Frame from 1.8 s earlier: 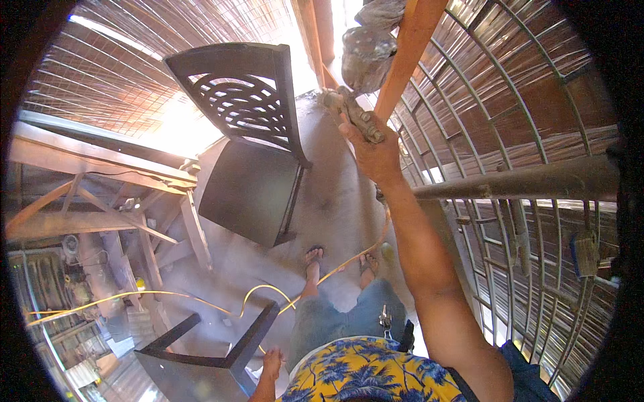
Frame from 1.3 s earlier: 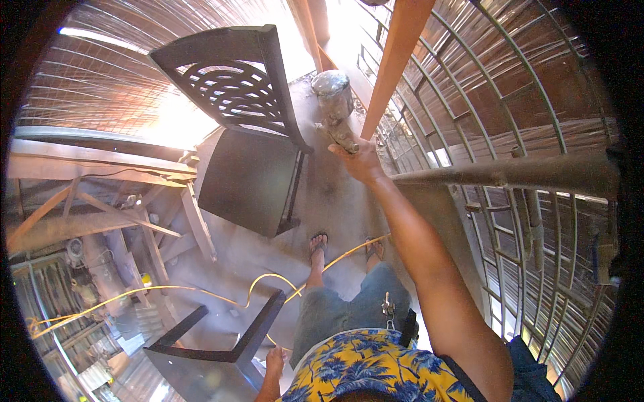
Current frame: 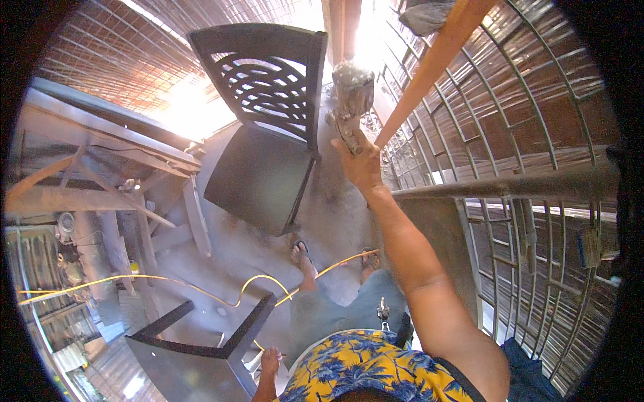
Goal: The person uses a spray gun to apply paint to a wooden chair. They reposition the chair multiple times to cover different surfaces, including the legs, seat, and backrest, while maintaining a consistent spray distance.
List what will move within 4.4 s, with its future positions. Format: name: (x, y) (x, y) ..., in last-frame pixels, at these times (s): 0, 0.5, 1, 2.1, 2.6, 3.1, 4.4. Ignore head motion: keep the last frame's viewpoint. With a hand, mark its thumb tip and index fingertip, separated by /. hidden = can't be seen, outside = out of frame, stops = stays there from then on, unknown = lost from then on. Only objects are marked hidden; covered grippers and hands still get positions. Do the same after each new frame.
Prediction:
metal paint spray gun with cup: (349, 116) (346, 133) (370, 84) (325, 161) (354, 110) (348, 138) (406, 236)
yellow air hose: (337, 265) (320, 266) (296, 266) (290, 248) (281, 230) (299, 234) (323, 242)
left hand: (272, 345)/(278, 350) (262, 329)/(267, 333) (237, 308)/(242, 310) (227, 301)/(234, 305) (233, 286)/(239, 289) (221, 178)/(242, 182) (238, 52)/(262, 56)
right hand: (334, 141)/(347, 133) (329, 157)/(342, 152) (334, 115)/(350, 120) (307, 177)/(321, 177) (330, 136)/(340, 134) (335, 167)/(348, 162) (389, 259)/(396, 252)

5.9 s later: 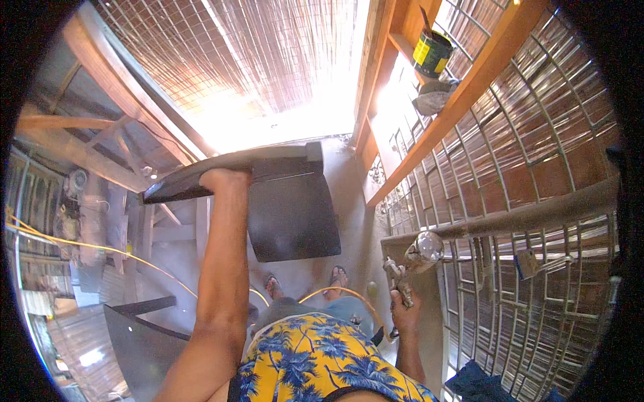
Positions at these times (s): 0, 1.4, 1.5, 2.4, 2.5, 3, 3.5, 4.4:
metal paint spray gun with cup: (406, 269) (383, 266) (383, 251) (317, 47) (319, 27) (348, 17) (309, 32) (284, 38)
dark wooden chair with lattice backrest: (274, 179) (297, 136) (298, 136) (288, 138) stops
yellow air hose: (337, 288) (313, 259) (310, 253) (282, 218) (287, 208) (315, 183) (300, 186) (292, 185)
left hand: (199, 162)/(212, 142) (252, 82)/(274, 76) (253, 81)/(276, 78) (283, 275)/(293, 268) (279, 278)/(284, 274) (283, 252)/(285, 252) (273, 260)/(274, 259) (273, 258)/(274, 258)
right hand: (393, 291)/(395, 290) (360, 279)/(361, 281) (360, 265)/(362, 267) (321, 44)/(321, 58) (315, 25)/(322, 40) (330, 24)/(338, 32) (294, 41)/(309, 48) (275, 47)/(284, 53)

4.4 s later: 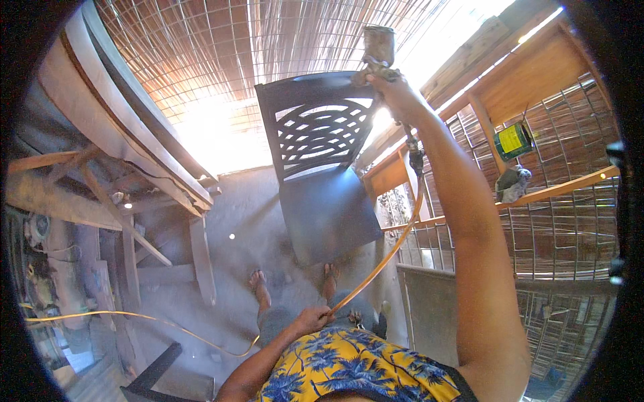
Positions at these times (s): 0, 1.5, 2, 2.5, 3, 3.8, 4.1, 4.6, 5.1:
metal paint spray gun with cup: (378, 68) (379, 94) (401, 107) (322, 109) (363, 117) (375, 110) (336, 111) (398, 117) (280, 120)
yellow air hose: (384, 261) (357, 264) (349, 264) (342, 265) (347, 266) (345, 260) (335, 264) (316, 235) (225, 237)
left hand: (333, 318)/(330, 316) (309, 316)/(303, 317) (304, 315)/(298, 316) (300, 322)/(298, 318) (300, 321)/(296, 320) (300, 319)/(294, 318) (301, 322)/(295, 320) (280, 297)/(274, 290) (191, 277)/(190, 278)
right hand: (365, 77)/(372, 87) (366, 110)/(370, 120) (385, 117)/(387, 120) (318, 136)/(323, 135) (349, 132)/(353, 130) (361, 126)/(365, 125) (325, 132)/(328, 132) (374, 119)/(371, 129) (251, 146)/(263, 150)

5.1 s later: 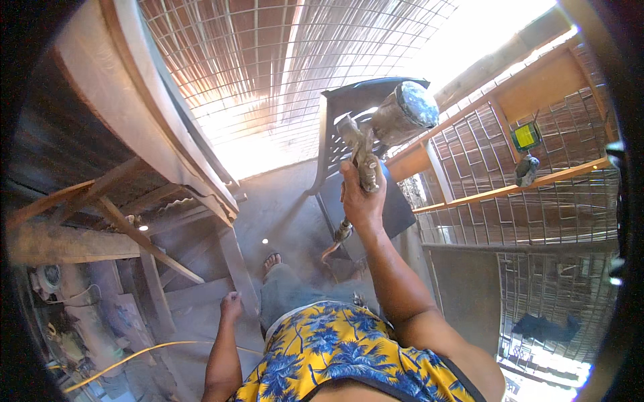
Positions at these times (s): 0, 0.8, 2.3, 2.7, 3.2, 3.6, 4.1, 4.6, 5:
metal paint spray gun with cup: (370, 136) (348, 163) (316, 197) (320, 210) (332, 187) (341, 213) (361, 197) (363, 213) (364, 208)
yellow air hose: (328, 253) (292, 262) (326, 261) (330, 268) (356, 244) (365, 266) (377, 254) (370, 262) (372, 259)
left hand: (242, 293)/(239, 293) (216, 307)/(218, 312) (189, 282)/(190, 286) (190, 279)/(191, 283) (204, 268)/(203, 269) (227, 255)/(226, 253) (266, 182)/(258, 156) (319, 107)/(319, 69) (297, 85)/(287, 56)
right hand: (345, 162)/(352, 164) (322, 175)/(327, 177) (294, 197)/(299, 202) (301, 208)/(302, 211) (302, 198)/(305, 199) (324, 221)/(323, 223) (345, 210)/(337, 208) (347, 227)/(340, 225) (349, 222)/(342, 220)

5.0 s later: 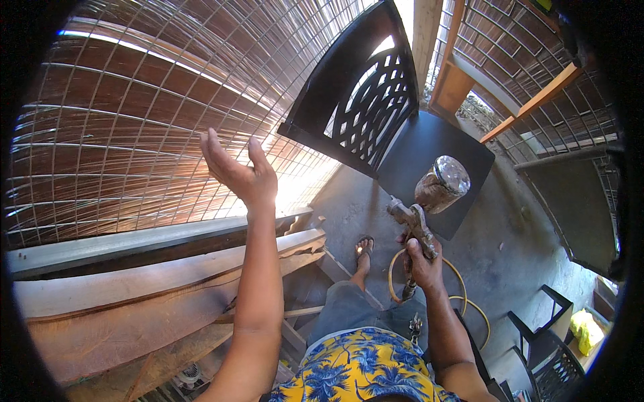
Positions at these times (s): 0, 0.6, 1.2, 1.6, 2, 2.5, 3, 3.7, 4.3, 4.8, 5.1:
metal paint spray gun with cup: (423, 207) (388, 161) (404, 177) (410, 186) (401, 183) (403, 187) (404, 188) (503, 61) (357, 81) (405, 6) (386, 23)
yellow air hose: (453, 267) (381, 269) (388, 269) (386, 283) (359, 283) (366, 270) (374, 278) (441, 256) (458, 266) (458, 214) (484, 214)
left hand: (252, 140)/(212, 129) (324, 302)/(313, 290) (317, 301)/(310, 296) (313, 311)/(306, 308) (316, 310)/(311, 306) (309, 318)/(306, 316) (325, 304)/(319, 296) (407, 281)/(402, 278) (421, 276)/(417, 273) (437, 256)/(432, 253) (455, 254)/(451, 252)
right hand: (411, 239)/(406, 232) (375, 210)/(386, 211) (395, 196)/(398, 202) (399, 202)/(402, 211) (389, 223)/(390, 224) (391, 200)/(392, 206) (391, 206)/(393, 215) (483, 80)/(479, 94) (365, 116)/(386, 131) (395, 23)/(409, 35) (393, 47)/(407, 56)

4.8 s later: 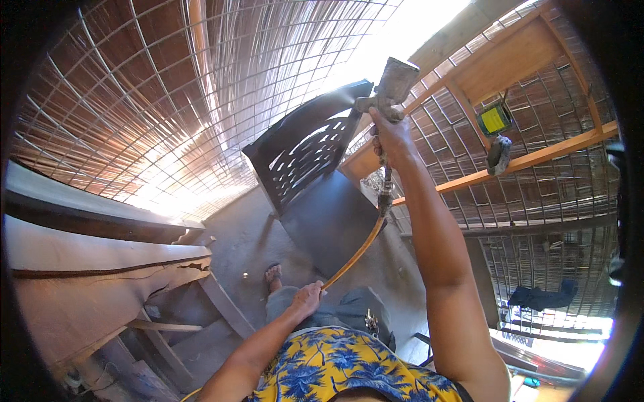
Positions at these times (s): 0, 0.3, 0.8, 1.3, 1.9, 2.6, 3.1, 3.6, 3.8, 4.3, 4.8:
metal paint spray gun with cup: (384, 100) (366, 108) (411, 102) (347, 147) (349, 145) (371, 128) (364, 133) (379, 124) (373, 139) (418, 112) (366, 150)
yellow air hose: (355, 257) (376, 261) (392, 244) (386, 262) (383, 273) (386, 268) (390, 270) (388, 264) (391, 268) (386, 257) (385, 256)
left hand: (324, 292)/(320, 288) (340, 293)/(335, 291) (357, 298)/(351, 299) (354, 313)/(348, 315) (349, 319)/(344, 320) (352, 314)/(345, 315) (350, 316)/(343, 316) (353, 313)/(346, 314) stops
right hand: (370, 108)/(372, 120) (361, 126)/(365, 136) (394, 114)/(395, 122) (353, 176)/(347, 174) (345, 170)/(345, 165) (365, 150)/(368, 153) (361, 151)/(366, 157) (371, 138)/(372, 143) (366, 153)/(363, 146) (404, 129)/(407, 140) (361, 166)/(362, 161)

